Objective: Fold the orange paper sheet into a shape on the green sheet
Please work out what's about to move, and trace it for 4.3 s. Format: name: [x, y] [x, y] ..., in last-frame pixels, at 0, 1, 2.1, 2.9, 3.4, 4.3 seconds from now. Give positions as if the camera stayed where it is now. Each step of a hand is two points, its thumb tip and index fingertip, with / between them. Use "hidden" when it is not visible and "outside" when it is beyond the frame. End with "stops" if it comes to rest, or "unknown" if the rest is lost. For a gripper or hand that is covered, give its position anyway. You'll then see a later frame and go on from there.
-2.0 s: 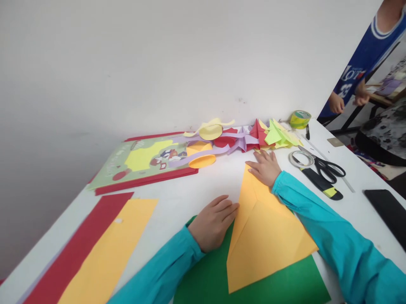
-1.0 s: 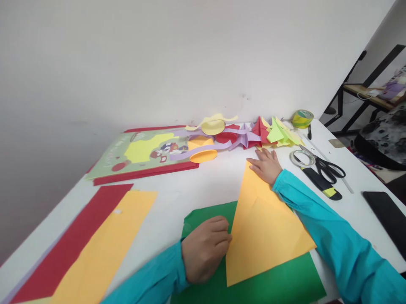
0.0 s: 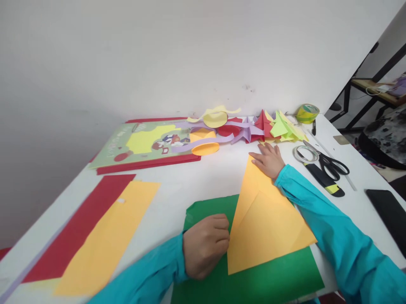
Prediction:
folded orange paper sheet: [265, 220] [262, 220] [263, 220] [259, 219] [254, 216] [255, 217]
left hand: [229, 257]/[217, 265] [254, 168]/[255, 164] [255, 169]/[255, 155] [256, 168]/[256, 156] [251, 165]/[251, 154] [251, 165]/[250, 153]
right hand: [252, 160]/[250, 153] [256, 156]/[252, 152] [256, 162]/[251, 160] [260, 168]/[256, 167] [257, 170]/[253, 166] [269, 180]/[267, 185]

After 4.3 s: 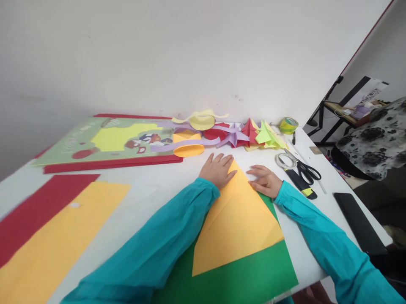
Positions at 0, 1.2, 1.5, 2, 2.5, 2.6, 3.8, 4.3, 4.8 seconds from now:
folded orange paper sheet: [237, 222] [231, 216] stops
right hand: [252, 184]/[249, 189] [254, 193]/[258, 201] [260, 201]/[261, 205] [263, 207]/[260, 206] [253, 196]/[250, 174] [254, 198]/[250, 173] [270, 219]/[253, 177] [269, 218]/[253, 178] unknown

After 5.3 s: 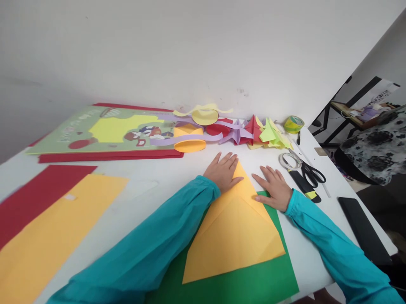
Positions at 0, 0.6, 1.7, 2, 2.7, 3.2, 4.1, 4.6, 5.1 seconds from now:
left hand: [242, 176]/[239, 160] [242, 177]/[237, 162] [242, 177]/[236, 164] [241, 177]/[237, 163] [241, 177]/[237, 165] [241, 178]/[239, 164] [241, 178]/[237, 164] [232, 181]/[231, 172] [226, 191]/[227, 181]
right hand: [253, 200]/[253, 175] [247, 182]/[244, 171] [237, 163]/[235, 156] [238, 163]/[236, 159] [240, 163]/[236, 159] [239, 164]/[236, 158] stops

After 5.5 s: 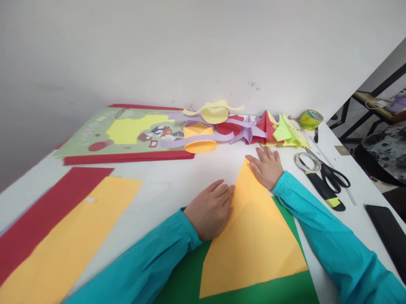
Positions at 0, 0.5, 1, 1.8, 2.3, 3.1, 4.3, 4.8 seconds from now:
left hand: [235, 204]/[237, 195] [228, 209]/[234, 203] [228, 212]/[231, 208] [226, 236]/[216, 248] [227, 245]/[213, 260] [212, 242]/[207, 254] unknown

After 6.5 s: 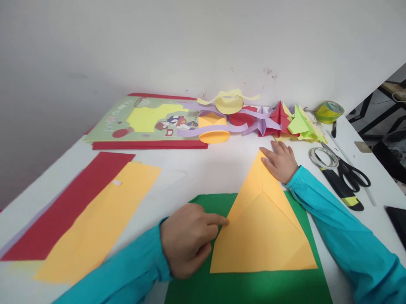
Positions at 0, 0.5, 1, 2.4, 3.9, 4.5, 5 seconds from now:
left hand: [205, 242]/[205, 249] [198, 251]/[207, 255] [199, 251]/[203, 258] [228, 206]/[226, 212] [256, 160]/[262, 153] [255, 159]/[262, 157] [255, 160]/[259, 159]

